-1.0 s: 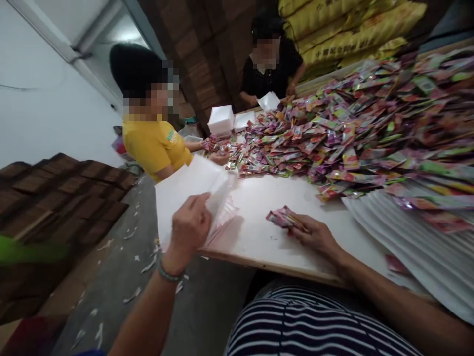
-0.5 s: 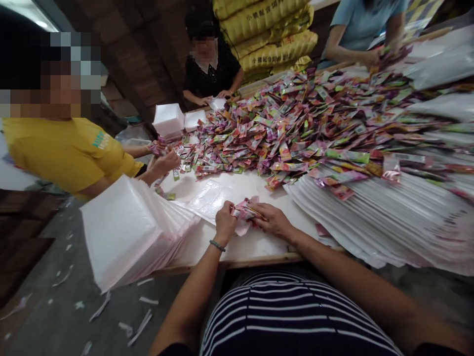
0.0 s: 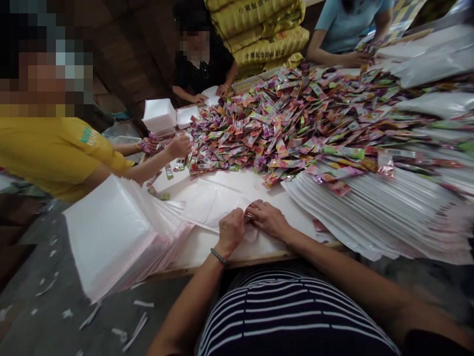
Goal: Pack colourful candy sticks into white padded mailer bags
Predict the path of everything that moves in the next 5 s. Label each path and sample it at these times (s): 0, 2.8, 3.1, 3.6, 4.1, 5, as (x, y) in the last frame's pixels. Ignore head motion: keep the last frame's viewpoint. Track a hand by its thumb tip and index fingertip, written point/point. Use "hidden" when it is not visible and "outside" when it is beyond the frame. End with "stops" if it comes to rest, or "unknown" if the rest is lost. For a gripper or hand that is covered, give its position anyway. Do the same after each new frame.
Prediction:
white padded mailer bag: (213, 206) (216, 182) (192, 222) (193, 214) (198, 215) (205, 217)
left hand: (241, 213)/(243, 219) (186, 166)/(187, 172) (214, 214)/(219, 217) (218, 216)/(226, 218) unknown
right hand: (251, 219)/(246, 215) (236, 203)/(234, 206) (225, 180)/(221, 171) (228, 167)/(220, 163) (229, 170)/(226, 171) (244, 182)/(239, 181)

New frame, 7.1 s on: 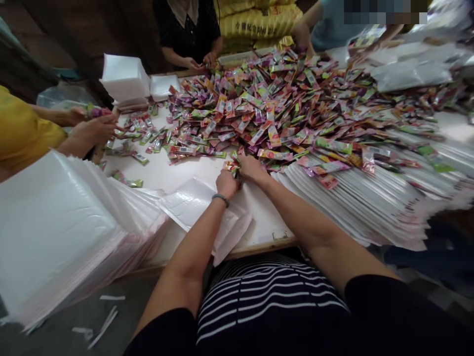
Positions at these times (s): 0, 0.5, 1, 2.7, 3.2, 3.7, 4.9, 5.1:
white padded mailer bag: (201, 211) (201, 211) (201, 211) (201, 211) (201, 211) (201, 211) (209, 202) (199, 195)
bunch of colourful candy sticks: (233, 167) (239, 175) (211, 184) (207, 170) (225, 187) (253, 181) (241, 189) (237, 191)
left hand: (238, 181)/(233, 175) (240, 181)/(237, 180) (223, 174)/(217, 177) (216, 185)/(204, 168) (217, 171)/(227, 174) (249, 200)/(244, 198) (247, 221)/(247, 192) (236, 207)/(230, 171)
right hand: (240, 167)/(236, 162) (236, 177)/(231, 177) (232, 161)/(237, 169) (222, 169)/(222, 164) (224, 174)/(216, 173) (250, 195)/(247, 183) unknown

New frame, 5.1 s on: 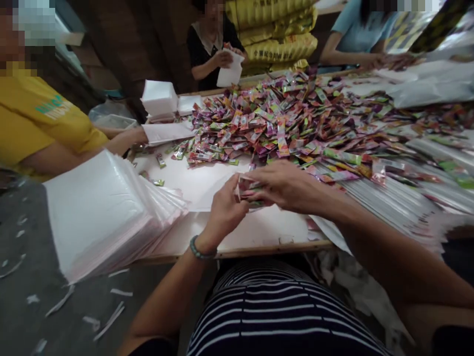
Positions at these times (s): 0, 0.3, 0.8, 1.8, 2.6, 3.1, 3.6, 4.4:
white padded mailer bag: (213, 190) (236, 173) (238, 177) (256, 191) (259, 187) (263, 185) (265, 238) (270, 232)
bunch of colourful candy sticks: (246, 188) (235, 173) (238, 178) (254, 198) hidden hidden hidden hidden
left hand: (245, 203)/(241, 172) (247, 188)/(237, 155) (246, 184)/(236, 164) (251, 229)/(249, 211) (260, 215)/(253, 198) (254, 190)/(251, 192) (247, 191)/(247, 191) (248, 191)/(249, 191)
right hand: (253, 197)/(245, 186) (242, 180)/(234, 181) (238, 210)/(258, 158) (261, 217)/(251, 210) (243, 201)/(249, 205) (281, 183)/(277, 168) (279, 186)/(281, 189) (369, 244)/(381, 254)

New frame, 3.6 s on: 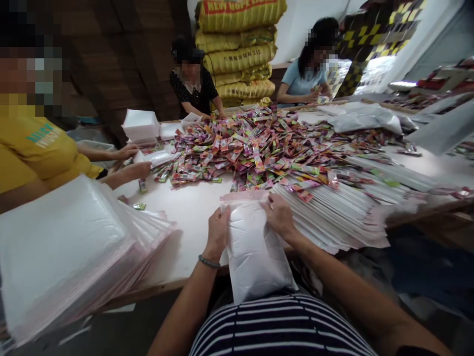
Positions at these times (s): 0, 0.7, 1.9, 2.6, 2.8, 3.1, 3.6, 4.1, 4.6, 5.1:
white padded mailer bag: (254, 247) (258, 240) (249, 246) (249, 259) (246, 254) (252, 240) (368, 76) hidden hidden hidden
bunch of colourful candy sticks: hidden hidden hidden hidden hidden hidden hidden hidden (222, 194) (230, 203)
left hand: (233, 204)/(233, 205) (234, 203)/(235, 204) (220, 215)/(225, 216) (221, 243)/(222, 248) (229, 224)/(223, 238) (241, 216)/(233, 222) (219, 213)/(214, 212) (224, 230)/(224, 231) (191, 183)/(188, 172) (225, 200)/(217, 195)
right hand: (261, 197)/(264, 200) (338, 237)/(349, 244) (262, 218)/(254, 218) (271, 250)/(252, 240) (269, 249)/(251, 238) (261, 215)/(256, 199) (400, 79)/(368, 101) (241, 204)/(238, 205) (229, 211)/(220, 208) (237, 213)/(229, 212)

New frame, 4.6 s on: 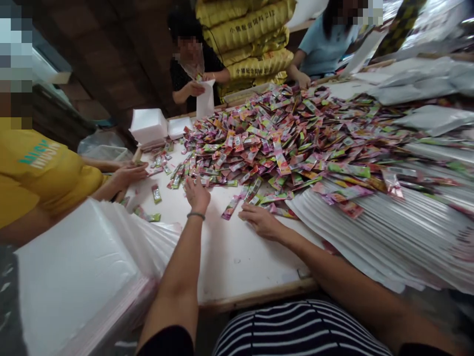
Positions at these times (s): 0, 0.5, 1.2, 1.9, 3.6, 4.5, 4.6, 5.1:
bunch of colourful candy sticks: (241, 201) (250, 212) (247, 230) (247, 236) (244, 278) (239, 271) (240, 273) (238, 255)
left hand: (205, 189)/(201, 177) (245, 208)/(234, 201) (239, 213)/(237, 211) (231, 222)/(235, 210) (241, 229)/(240, 217) (245, 295)/(231, 248) (246, 297)/(229, 250) (238, 266)/(225, 240)
right hand: (249, 221)/(239, 217) (259, 223)/(250, 222) (256, 224)/(254, 222) (291, 230)/(287, 233) (244, 203)/(238, 202) (245, 300)/(231, 256) (247, 311)/(232, 257) (243, 285)/(230, 249)

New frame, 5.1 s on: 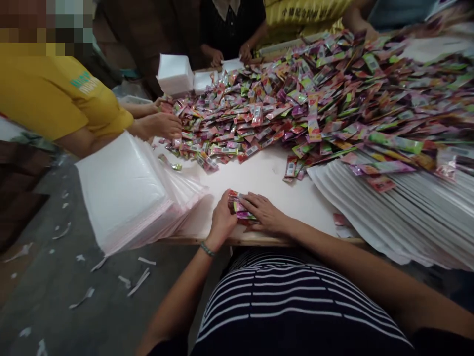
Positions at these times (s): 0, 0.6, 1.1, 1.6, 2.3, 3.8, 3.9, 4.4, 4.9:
bunch of colourful candy sticks: (243, 208) (240, 213) (300, 187) (266, 187) (269, 192) hidden hidden hidden hidden
white padded mailer bag: (120, 188) (117, 188) (236, 176) (233, 178) (233, 183) (245, 232) stops
bunch of colourful candy sticks: hidden hidden hidden hidden hidden (258, 176) (259, 175) (263, 184) (261, 183)
left hand: (242, 214)/(233, 193) (111, 224)/(131, 200) (246, 190)/(249, 191) (255, 188)/(253, 194) (254, 179)/(252, 184) (240, 186)/(240, 181) (238, 179)/(241, 171) (255, 191)/(256, 190) (249, 191)/(251, 179)
right hand: (244, 230)/(237, 201) (253, 222)/(239, 213) (292, 195)/(292, 179) (269, 194)/(262, 184) (277, 211)/(285, 178) (263, 169)/(254, 168) (273, 164)/(269, 166) (262, 170)/(254, 170) (267, 171)/(270, 166)

